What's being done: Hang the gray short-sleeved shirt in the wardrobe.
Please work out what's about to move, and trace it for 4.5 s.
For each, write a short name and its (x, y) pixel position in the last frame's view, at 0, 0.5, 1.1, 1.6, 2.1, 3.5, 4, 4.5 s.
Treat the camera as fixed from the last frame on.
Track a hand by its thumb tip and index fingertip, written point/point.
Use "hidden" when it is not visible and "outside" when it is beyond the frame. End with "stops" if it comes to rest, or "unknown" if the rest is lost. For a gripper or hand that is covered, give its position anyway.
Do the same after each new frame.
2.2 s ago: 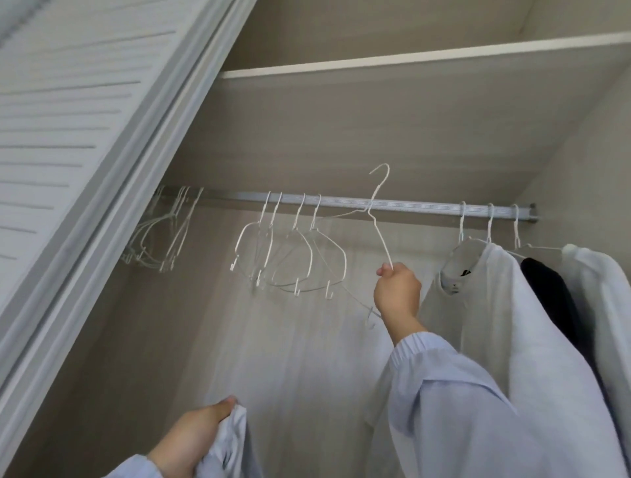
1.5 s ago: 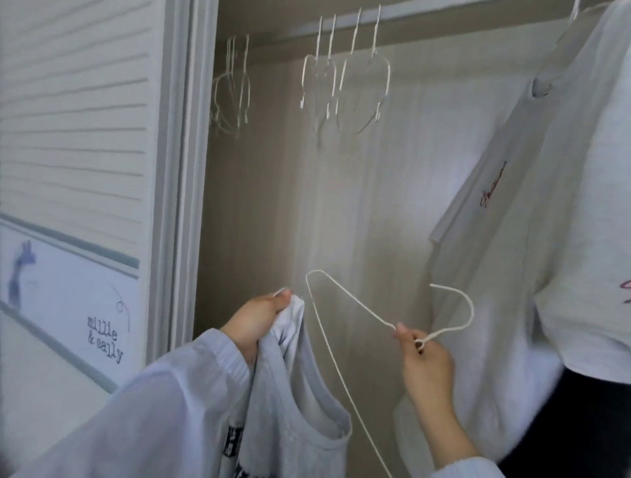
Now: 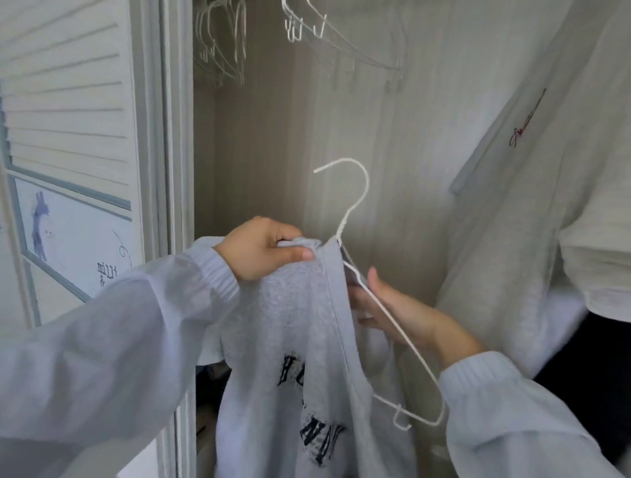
gray short-sleeved shirt: (301, 384) (316, 365) (313, 400) (324, 409) (295, 414) (479, 212) (525, 67) (503, 121)
white wire hanger: (360, 291) (320, 229) (310, 289) (330, 290) (361, 286) (475, 42) outside outside
left hand: (319, 254)/(293, 263) (279, 214)/(279, 233) (282, 286)/(269, 307) (309, 288)/(288, 313) (229, 287)/(235, 307) unknown
right hand: (357, 264)/(327, 285) (401, 311)/(394, 325) (385, 325)/(380, 329) (349, 303)/(346, 298) (370, 282)/(372, 301) (529, 57)/(526, 75) outside outside

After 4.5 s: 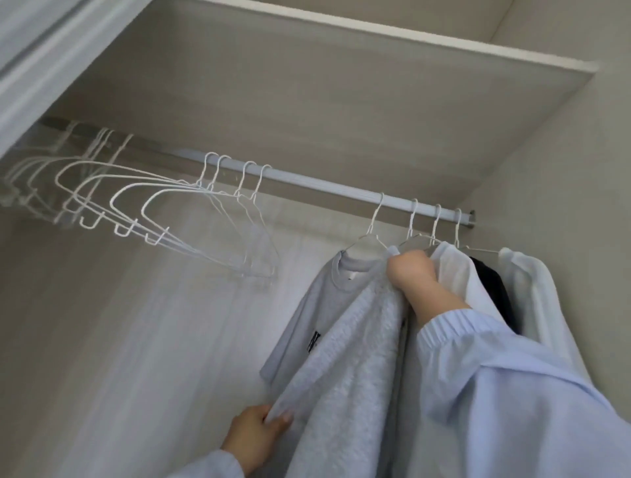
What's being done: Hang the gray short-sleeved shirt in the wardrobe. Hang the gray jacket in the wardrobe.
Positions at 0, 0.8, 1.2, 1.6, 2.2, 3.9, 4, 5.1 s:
gray short-sleeved shirt: (340, 365) outside outside stops
left hand: (295, 408)/(293, 415) outside unknown
right hand: (397, 249)/(407, 261) outside unknown

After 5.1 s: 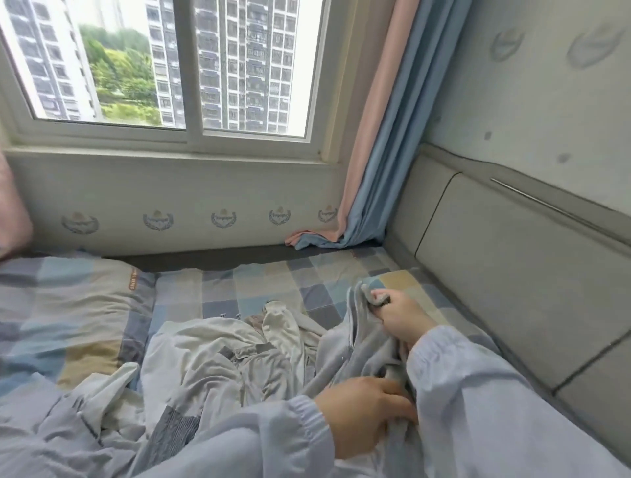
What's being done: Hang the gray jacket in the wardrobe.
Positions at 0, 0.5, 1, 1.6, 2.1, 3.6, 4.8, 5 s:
gray jacket with navy stripes: (365, 360) outside hidden hidden hidden hidden hidden hidden
left hand: (382, 410)/(416, 412) (621, 283)/(573, 339) unknown

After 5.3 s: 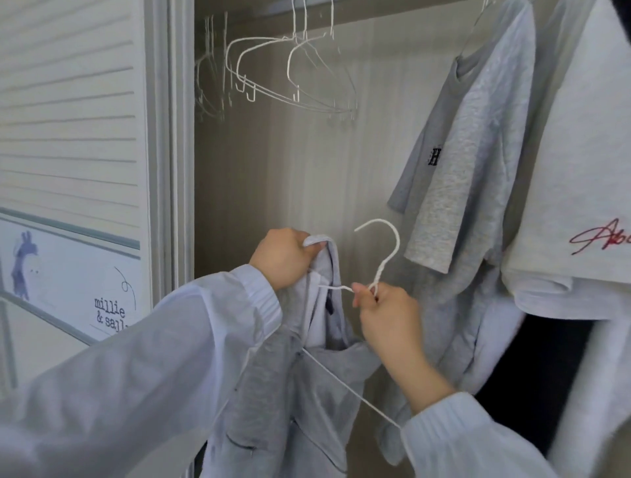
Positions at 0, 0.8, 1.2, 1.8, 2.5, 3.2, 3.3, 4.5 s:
gray jacket with navy stripes: (291, 384) (310, 423) (299, 420) (292, 401) (258, 395) (273, 392) (272, 393) (309, 400)
white wire hanger: (360, 315) (349, 328) (364, 328) (373, 309) (305, 286) (275, 275) (275, 271) (292, 272)
left hand: (319, 238)/(304, 260) (334, 286)/(333, 309) (369, 336)/(389, 306) (332, 298)/(303, 302) (240, 250)/(238, 272) (206, 260)/(204, 271) (205, 257)/(206, 263) (253, 281)/(264, 272)
right hand: (353, 279)/(353, 304) (339, 301)/(338, 332) (350, 332)/(346, 330) (386, 272)/(345, 300) (367, 349)/(365, 358) (390, 337)/(398, 337) (388, 342)/(397, 341) (327, 285)/(336, 274)

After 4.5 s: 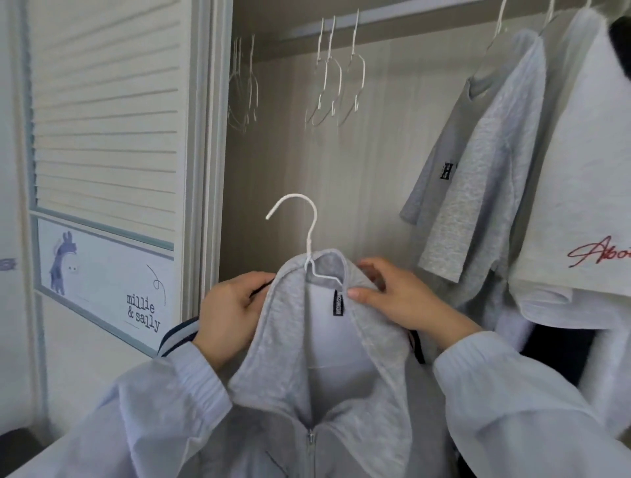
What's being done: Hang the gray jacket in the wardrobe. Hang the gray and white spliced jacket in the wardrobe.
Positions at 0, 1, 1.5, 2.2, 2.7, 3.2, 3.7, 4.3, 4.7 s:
gray jacket with navy stripes: (325, 394) (348, 338) (402, 291) (444, 152) (441, 121) (434, 145) (428, 171) (436, 191) (436, 191)
white wire hanger: (314, 276) (304, 223) (404, 160) (432, 46) (441, 15) (431, 49) (450, 38) (450, 38) hidden
left hand: (277, 283)/(287, 276) (294, 207)/(302, 227) (374, 203)/(376, 203) (441, 139)/(432, 148) (422, 111)/(422, 112) (421, 115)/(427, 126) (414, 140)/(416, 153) (356, 264)/(345, 235) outside
right hand: (344, 290)/(351, 280) (370, 300)/(373, 308) (431, 182)/(430, 201) (457, 49)/(472, 68) (462, 25)/(477, 38) (455, 63)/(465, 76) (460, 117)/(486, 81) (367, 267)/(380, 206) outside

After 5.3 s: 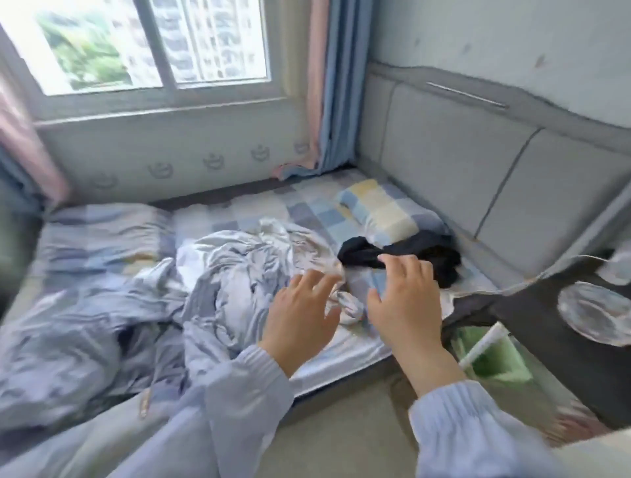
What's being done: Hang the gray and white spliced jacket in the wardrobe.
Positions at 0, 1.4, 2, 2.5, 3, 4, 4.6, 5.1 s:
gray and white spliced jacket: (232, 301) (249, 287) (241, 275) (243, 244) (240, 185) (424, 320) hidden hidden
left hand: (338, 306)/(339, 279) (256, 298)/(243, 286) (235, 277)/(241, 274) (245, 234)/(247, 236) (218, 119)/(221, 120) (479, 159)/(480, 190) unknown
right hand: (376, 287)/(384, 264) (263, 291)/(261, 291) (251, 272)/(246, 266) (253, 239)/(257, 236) (318, 190)/(317, 191) outside unknown

